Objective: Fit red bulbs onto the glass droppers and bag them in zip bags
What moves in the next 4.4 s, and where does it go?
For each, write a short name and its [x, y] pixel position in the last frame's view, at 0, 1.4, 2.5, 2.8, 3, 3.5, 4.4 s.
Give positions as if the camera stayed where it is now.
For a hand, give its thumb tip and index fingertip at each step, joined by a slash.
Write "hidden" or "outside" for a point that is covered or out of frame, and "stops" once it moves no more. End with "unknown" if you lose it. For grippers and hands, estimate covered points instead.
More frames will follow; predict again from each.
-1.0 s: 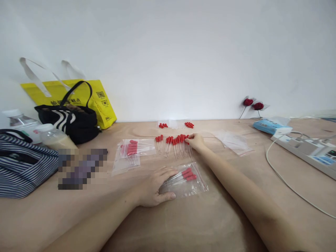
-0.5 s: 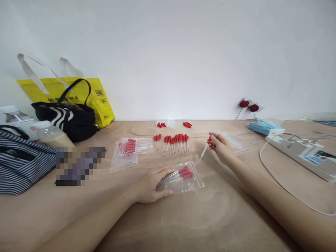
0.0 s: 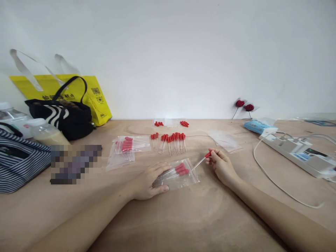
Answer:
clear zip bag: [176, 176] [175, 174] [178, 174] [178, 174] [177, 173] [177, 173] [202, 139]
glass dropper with red bulb: [202, 160] [175, 171] [176, 170] [176, 170] [175, 170] [175, 170] hidden
glass dropper with red bulb: hidden [185, 142] [199, 169] [188, 177] [184, 179] [181, 181] hidden
right hand: [211, 150]/[209, 151] [181, 134]/[182, 134] [209, 160]/[209, 161] [197, 178]/[196, 174] [194, 179]/[194, 176] [191, 174]/[197, 180] [206, 133]/[204, 132]

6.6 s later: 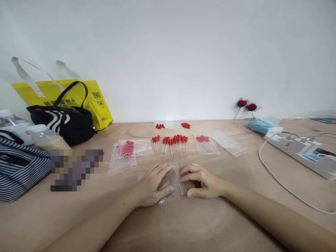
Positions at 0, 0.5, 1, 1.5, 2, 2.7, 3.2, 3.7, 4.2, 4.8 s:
clear zip bag: [169, 184] [173, 183] [174, 179] [175, 181] [176, 179] [180, 179] stops
glass dropper with red bulb: hidden hidden [186, 145] [188, 144] [200, 161] [181, 178] [180, 182] stops
glass dropper with red bulb: hidden hidden hidden hidden hidden hidden hidden [183, 142] [194, 142] [203, 159]
left hand: [173, 188]/[175, 167] [171, 199]/[175, 167] [170, 194]/[173, 168] [170, 195]/[174, 169] [171, 193]/[175, 169] [172, 193]/[174, 170] [169, 197]/[174, 175] [169, 198]/[174, 177] [169, 198]/[174, 175] [170, 197]/[174, 174]
right hand: [188, 201]/[178, 183] [195, 218]/[178, 196] [188, 139]/[187, 142] [189, 134]/[187, 136] [208, 150]/[207, 150] [190, 177]/[186, 181] [192, 158]/[194, 161] [177, 136]/[179, 136] [198, 128]/[198, 132] [210, 147]/[210, 151]

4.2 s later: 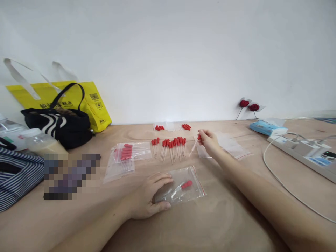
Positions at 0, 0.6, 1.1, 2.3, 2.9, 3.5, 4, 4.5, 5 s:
glass dropper with red bulb: [195, 145] [205, 164] [185, 183] [182, 185] stops
glass dropper with red bulb: hidden hidden hidden [185, 147] [192, 150] [200, 152] [203, 165] [184, 180] [180, 182]
left hand: [169, 208]/[174, 182] [170, 206]/[174, 180] [169, 206]/[173, 177] [169, 207]/[173, 179] [170, 206]/[175, 181] [169, 206]/[173, 180] [169, 203]/[172, 177] stops
right hand: [199, 130]/[199, 135] [212, 151]/[212, 155] [193, 176]/[193, 178] [191, 146]/[190, 145] unknown

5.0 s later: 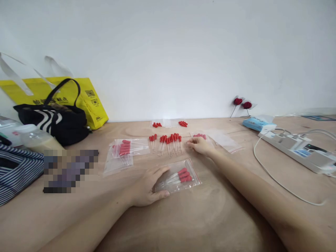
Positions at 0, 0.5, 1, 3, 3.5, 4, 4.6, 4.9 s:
glass dropper with red bulb: [181, 144] [181, 144] [203, 156] hidden hidden hidden hidden hidden
glass dropper with red bulb: hidden hidden hidden [179, 142] [181, 141] [198, 143] [189, 161] [181, 168]
right hand: [188, 144]/[186, 146] [181, 136]/[182, 137] [212, 146]/[212, 147] [177, 134]/[179, 133] [177, 135]/[177, 134] [203, 132]/[202, 133] [199, 153]/[199, 154] [188, 160]/[190, 164]

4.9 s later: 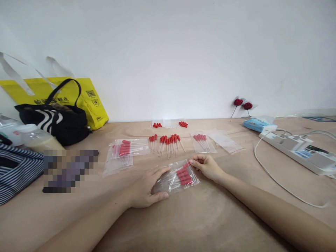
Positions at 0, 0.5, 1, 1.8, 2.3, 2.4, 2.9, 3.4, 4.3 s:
clear zip bag: [176, 178] [177, 177] [177, 178] [201, 151] [198, 146] stops
clear zip bag: hidden hidden hidden hidden hidden hidden [223, 138] [223, 139] [170, 186]
glass dropper with red bulb: [181, 169] [178, 168] [174, 171] hidden hidden hidden hidden hidden hidden
left hand: [165, 196]/[169, 169] [166, 194]/[167, 164] [166, 194]/[167, 164] [166, 187]/[168, 165] [164, 188]/[167, 168] [165, 189]/[168, 168] [166, 189]/[169, 169] [166, 188]/[169, 168] [163, 199]/[172, 178]
right hand: [188, 161]/[190, 165] [185, 161]/[186, 164] [189, 162]/[187, 164] [210, 142]/[213, 146] [205, 131]/[205, 131] [214, 133]/[216, 133] [230, 133]/[230, 134] [232, 130]/[231, 130] [177, 143]/[177, 145]

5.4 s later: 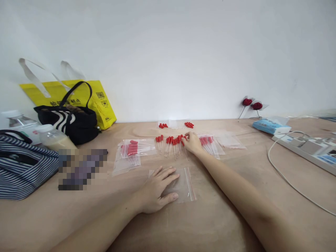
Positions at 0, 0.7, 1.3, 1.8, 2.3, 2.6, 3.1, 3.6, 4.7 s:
clear zip bag: [176, 185] [177, 184] [179, 178] [178, 177] [179, 178] [179, 178] [181, 176] [182, 176] [180, 179]
glass dropper with red bulb: hidden hidden hidden hidden hidden [202, 154] [191, 169] [186, 173] [182, 178]
left hand: [177, 196]/[181, 178] [176, 194]/[180, 174] [173, 187]/[175, 168] [174, 188]/[177, 169] [174, 188]/[177, 170] [175, 188]/[178, 169] [176, 186]/[177, 167] [176, 185]/[178, 167] [171, 195]/[175, 170]
right hand: [183, 139]/[184, 139] [197, 195]/[189, 184] [203, 209]/[186, 186] [188, 141]/[188, 139] unknown

